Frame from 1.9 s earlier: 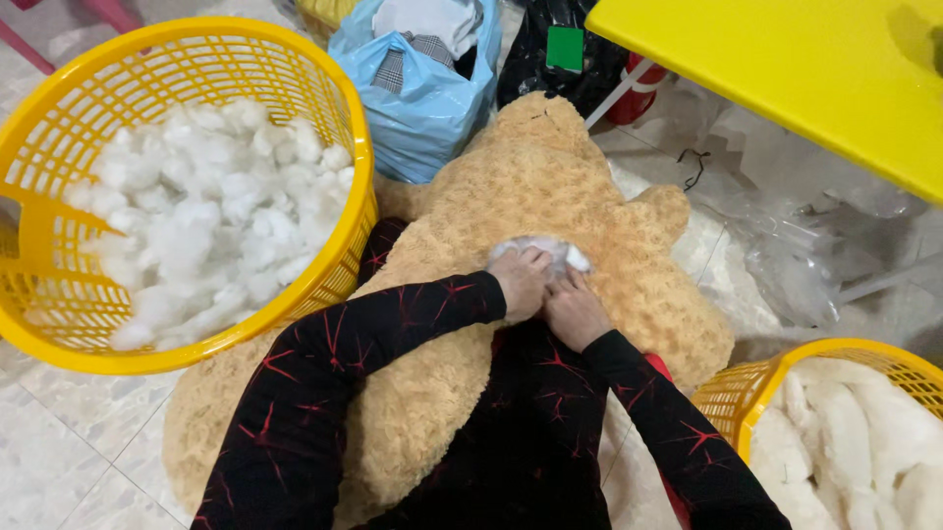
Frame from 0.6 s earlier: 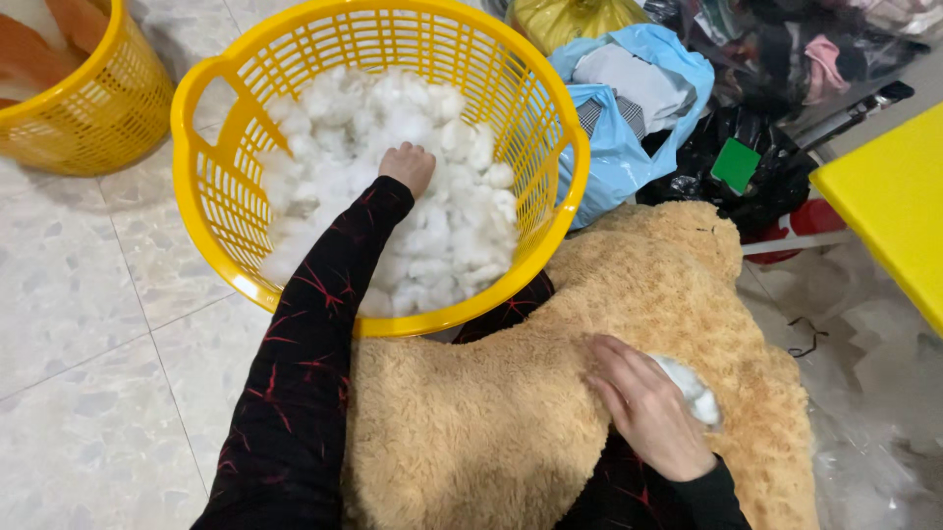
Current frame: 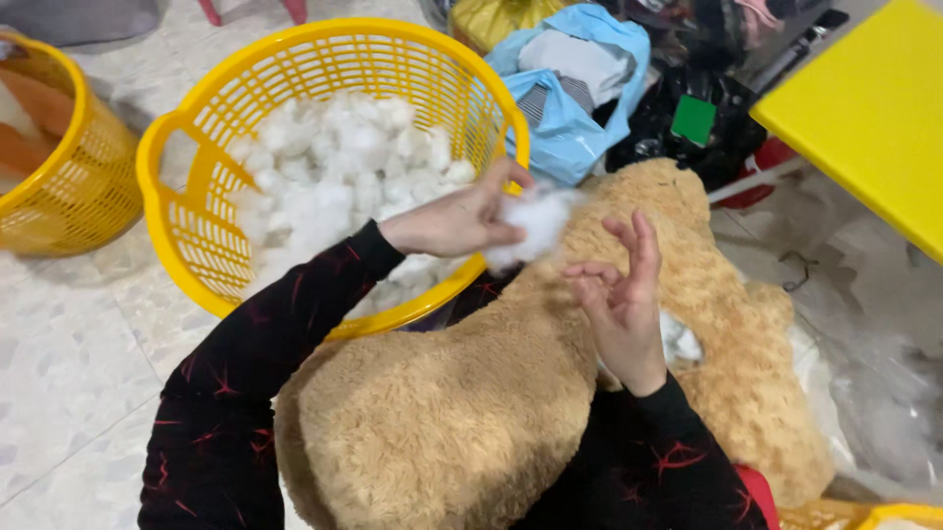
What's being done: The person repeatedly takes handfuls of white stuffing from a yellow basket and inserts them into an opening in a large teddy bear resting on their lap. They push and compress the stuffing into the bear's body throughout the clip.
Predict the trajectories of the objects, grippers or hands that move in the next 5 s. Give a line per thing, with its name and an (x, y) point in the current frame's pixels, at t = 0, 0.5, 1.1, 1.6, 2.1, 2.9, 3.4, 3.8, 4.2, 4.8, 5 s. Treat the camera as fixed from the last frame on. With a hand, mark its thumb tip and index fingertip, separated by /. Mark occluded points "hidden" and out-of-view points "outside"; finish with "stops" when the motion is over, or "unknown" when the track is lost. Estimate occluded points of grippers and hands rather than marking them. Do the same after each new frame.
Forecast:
large tan teddy bear: (611, 302) (604, 302) (601, 298) (611, 296) (605, 300) (605, 300) (620, 304) (609, 302) (599, 299) (602, 291) (592, 285)
handful of white stuffing: (533, 225) (663, 333) hidden hidden hidden hidden hidden hidden hidden hidden hidden
handful of white stuffing: hidden hidden hidden hidden (350, 157) (709, 277) (671, 342) (638, 338) hidden hidden hidden
left hand: (519, 233)/(527, 188) (644, 328)/(659, 319) (610, 379)/(610, 367) (361, 210)/(347, 175) (345, 166)/(348, 144) (673, 239)/(689, 233) (641, 358)/(639, 347) (611, 376)/(605, 366) (593, 385)/(579, 375) (351, 210)/(348, 170) (348, 204)/(352, 192)
right hand: (581, 284)/(629, 219) (664, 360)/(660, 343) (623, 381)/(618, 364) (557, 310)/(556, 300) (504, 290)/(519, 240) (770, 324)/(780, 310) (696, 372)/(699, 360) (653, 377)/(646, 352) (602, 363)/(597, 341) (554, 311)/(539, 273) (528, 301)/(510, 264)

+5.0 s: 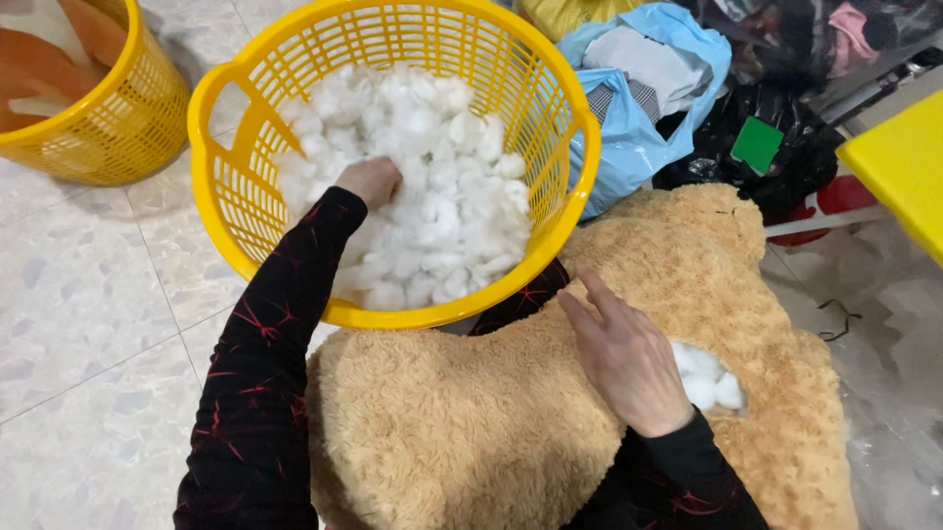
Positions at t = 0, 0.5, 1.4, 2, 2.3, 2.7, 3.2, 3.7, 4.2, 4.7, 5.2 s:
large tan teddy bear: (648, 324) (653, 334) (656, 341) (656, 341) (641, 328) (648, 337) (655, 327) (659, 335) (659, 335) (646, 319) (685, 348)
handful of white stuffing: (404, 180) (423, 152) (533, 208) (763, 372) (659, 358) (671, 363) hidden hidden hidden hidden hidden
handful of white stuffing: hidden hidden hidden hidden hidden hidden (499, 210) (522, 165) (676, 309) (824, 382) (744, 361)
left hand: (389, 197)/(394, 185) (405, 133)/(402, 127) (480, 213)/(475, 127) (691, 357)/(701, 349) (619, 382)/(622, 355) (634, 380)/(627, 367) (484, 225)/(497, 203) (513, 138)/(523, 133) (634, 181)/(648, 166) (645, 352)/(645, 340) (746, 380)/(759, 318)
right hand: (586, 336)/(571, 295) (579, 312)/(580, 293) (529, 204)/(519, 187) (769, 373)/(788, 362) (642, 397)/(684, 367) (675, 415)/(681, 381) (675, 371)/(674, 342) (582, 295)/(633, 237) (716, 319)/(716, 296) (860, 397)/(873, 380) (749, 378)/(754, 358)

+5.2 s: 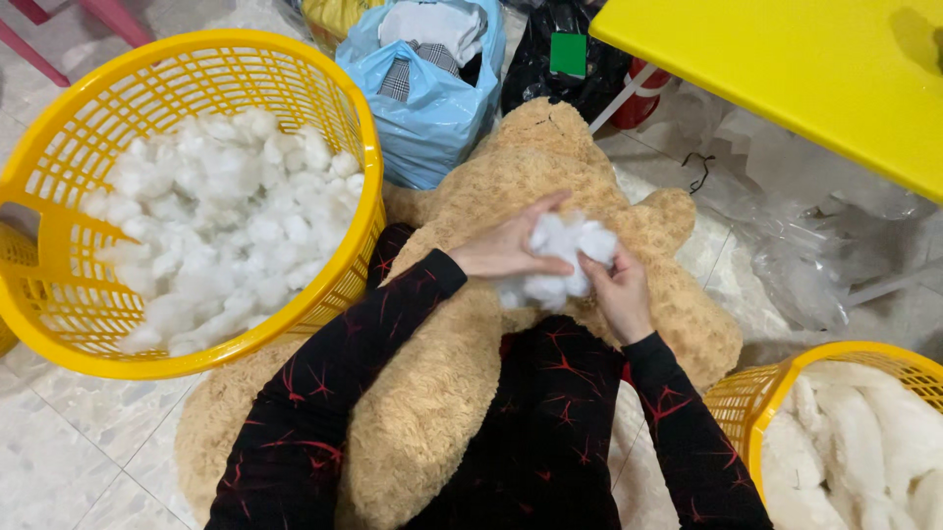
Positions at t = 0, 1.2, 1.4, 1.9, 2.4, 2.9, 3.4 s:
handful of white stuffing: (572, 247) (643, 242) (671, 229) (591, 251) (571, 254) (559, 261) (546, 264)
left hand: (565, 261)/(563, 206) (522, 306)/(526, 270) (520, 303)/(521, 268) (550, 260)/(556, 251) (549, 281)/(549, 269) (528, 260)/(523, 257) (539, 320)/(535, 269)
right hand: (587, 259)/(586, 242) (664, 240)/(665, 221) (682, 236)/(691, 217) (610, 258)/(609, 239) (565, 299)/(561, 270) (584, 286)/(580, 277) (527, 321)/(543, 276)

